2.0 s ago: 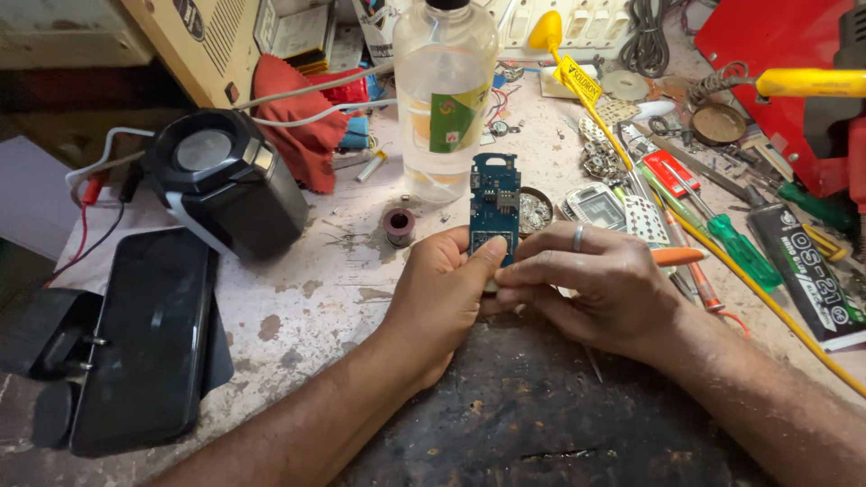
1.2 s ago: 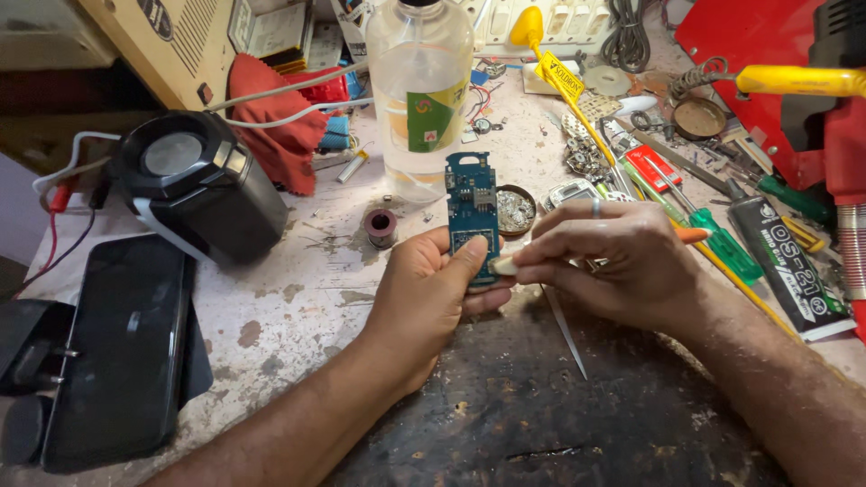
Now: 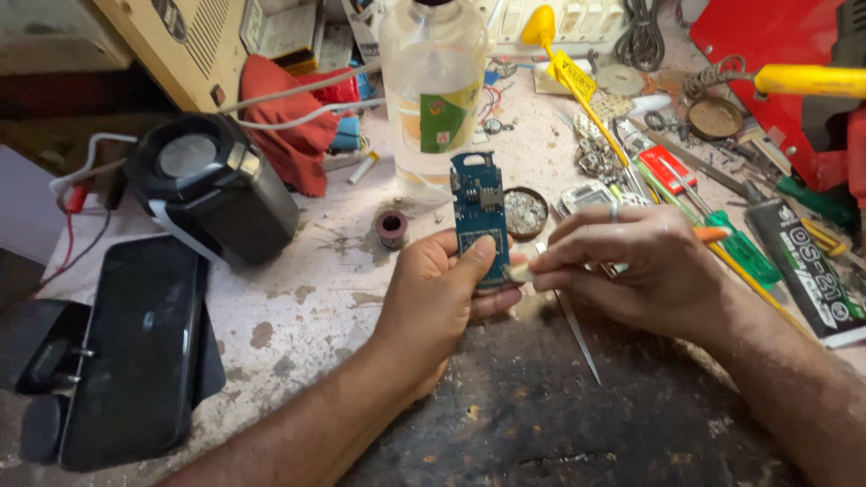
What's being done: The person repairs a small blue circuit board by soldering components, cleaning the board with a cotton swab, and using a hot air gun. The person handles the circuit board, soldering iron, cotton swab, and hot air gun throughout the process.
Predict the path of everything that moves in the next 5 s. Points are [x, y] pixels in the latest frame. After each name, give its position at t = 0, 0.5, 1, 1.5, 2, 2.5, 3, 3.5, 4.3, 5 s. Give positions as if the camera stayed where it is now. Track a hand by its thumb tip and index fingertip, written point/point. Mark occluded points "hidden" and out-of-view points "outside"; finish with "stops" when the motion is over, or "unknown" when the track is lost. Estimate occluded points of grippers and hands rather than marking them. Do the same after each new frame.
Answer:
orange and white toothbrush: [618, 253] [614, 257] [602, 251] [598, 253] [588, 260] [582, 264] [585, 266] [617, 252] [594, 260] [586, 264]
right hand: [541, 282]/[534, 269] [533, 281]/[528, 265] [533, 280]/[526, 265] [521, 284]/[515, 270] [517, 284]/[511, 269] [513, 289]/[509, 274] [505, 295]/[502, 277] [539, 280]/[533, 262] [521, 288]/[515, 269] [505, 299]/[500, 279]

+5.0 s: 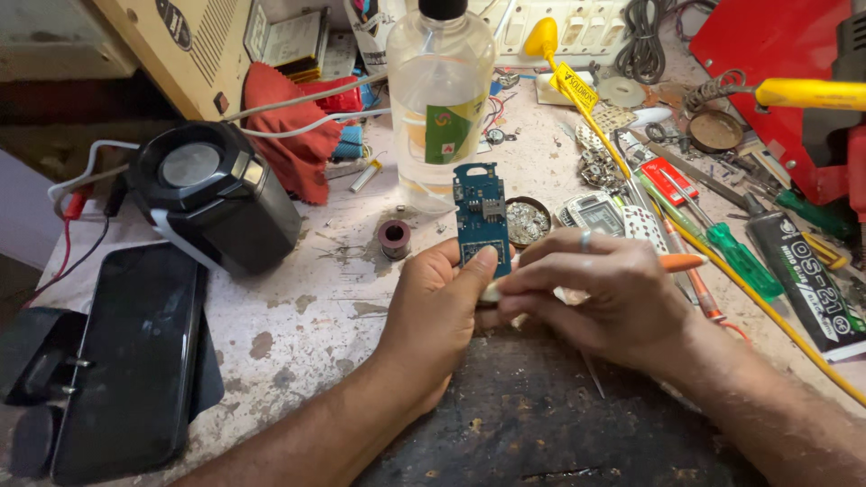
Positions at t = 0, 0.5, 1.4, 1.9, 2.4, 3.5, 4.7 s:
orange and white toothbrush: [595, 275] [625, 263] [638, 261] [603, 269] stops
right hand: [513, 308]/[509, 288] [541, 293]/[538, 274] [545, 284]/[540, 267] [523, 293]/[518, 276] [518, 314]/[516, 294] [524, 295]/[521, 277] [523, 292]/[518, 272]

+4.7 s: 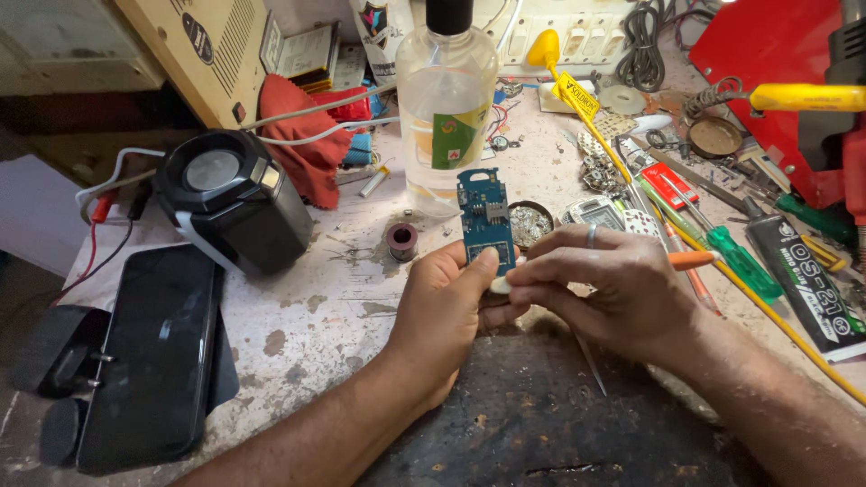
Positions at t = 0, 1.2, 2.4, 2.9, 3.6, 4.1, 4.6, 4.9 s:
small blue circuit board: [486, 231] [486, 230] [525, 251] [507, 262] [489, 262] [484, 254] [489, 267] [480, 268]
orange and white toothbrush: [605, 271] [610, 266] [660, 197] stops
red and black hot air gun: [855, 173] [855, 173] [855, 173] outside outside [832, 172] [708, 279] [686, 289]
left hand: [488, 248]/[515, 259] [491, 251]/[519, 261] [510, 268]/[512, 269] [506, 280]/[480, 239] [502, 286]/[465, 219] [489, 267]/[466, 210] [492, 265]/[478, 244] [482, 264]/[457, 250]
right hand: [525, 295]/[519, 275] [534, 298]/[525, 279] outside outside/[784, 187] unknown

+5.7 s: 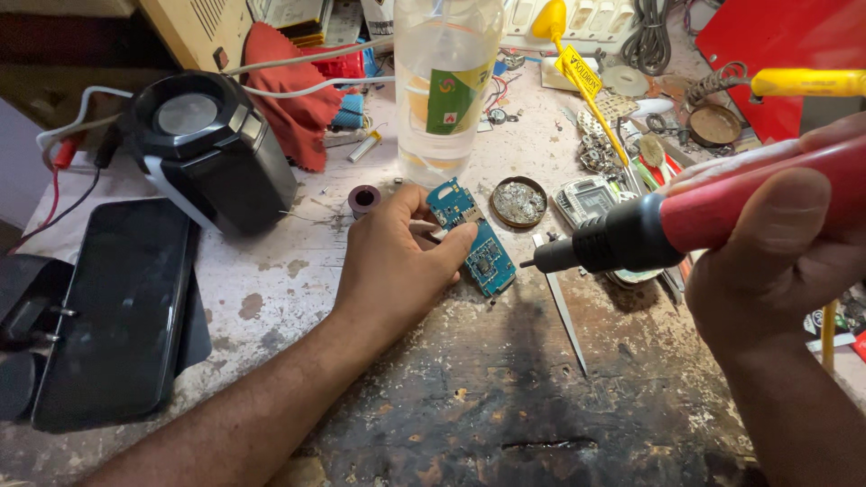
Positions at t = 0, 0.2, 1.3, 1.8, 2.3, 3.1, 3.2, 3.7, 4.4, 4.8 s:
red and black hot air gun: [704, 216] [704, 215] [701, 228] [707, 230] [703, 234] [690, 245] [686, 246] [694, 232] [706, 229] [702, 228]
left hand: [472, 230]/[453, 218] [474, 230]/[453, 219] [472, 233]/[446, 186] stops
right hand: [776, 214]/[776, 169] [780, 215]/[785, 165] [787, 232]/[771, 177] [786, 238]/[764, 182] [792, 240]/[764, 184] [799, 249]/[757, 188] [801, 250]/[758, 189] [804, 260]/[753, 195] [797, 256]/[742, 192] [796, 251]/[747, 183]

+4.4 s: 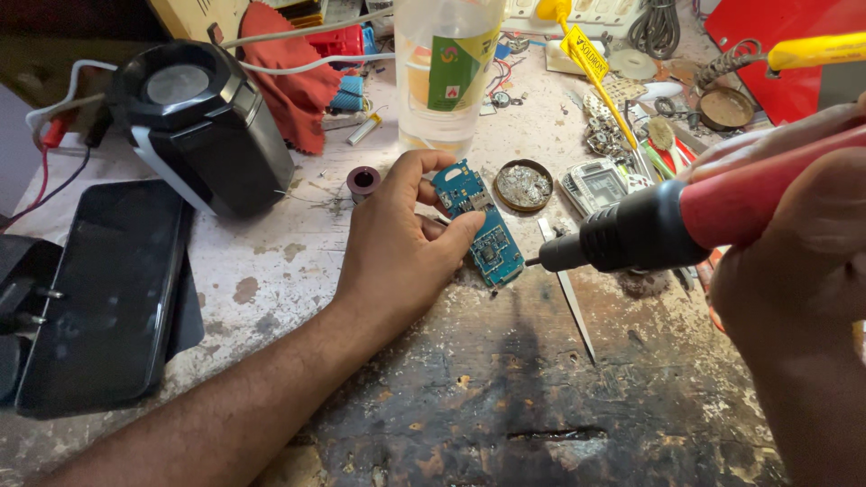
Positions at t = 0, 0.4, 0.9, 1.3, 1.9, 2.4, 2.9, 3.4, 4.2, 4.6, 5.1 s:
small blue circuit board: [479, 222] [478, 222] [478, 223] [479, 223] [478, 223] [480, 221] [480, 223] [489, 226] [500, 235] [495, 240] [502, 256]
red and black hot air gun: [720, 207] [714, 206] [710, 213] [715, 202] [714, 202] [700, 217] [739, 188] outside outside outside outside
left hand: [478, 219]/[451, 166] [476, 217]/[452, 165] [476, 214]/[450, 162] [477, 213]/[451, 163] [465, 214]/[435, 146] [470, 216]/[435, 147] [464, 210]/[453, 156] [482, 222]/[464, 160] [487, 231]/[467, 165] [482, 234]/[470, 165] [490, 252]/[474, 185]
right hand: [821, 230]/[759, 169] [821, 224]/[764, 159] [822, 224]/[774, 152] [827, 220]/[786, 144] [826, 217]/[793, 132] [815, 225]/[794, 126] [811, 186]/[783, 121] outside outside outside/[854, 187] [783, 363]/[832, 333]

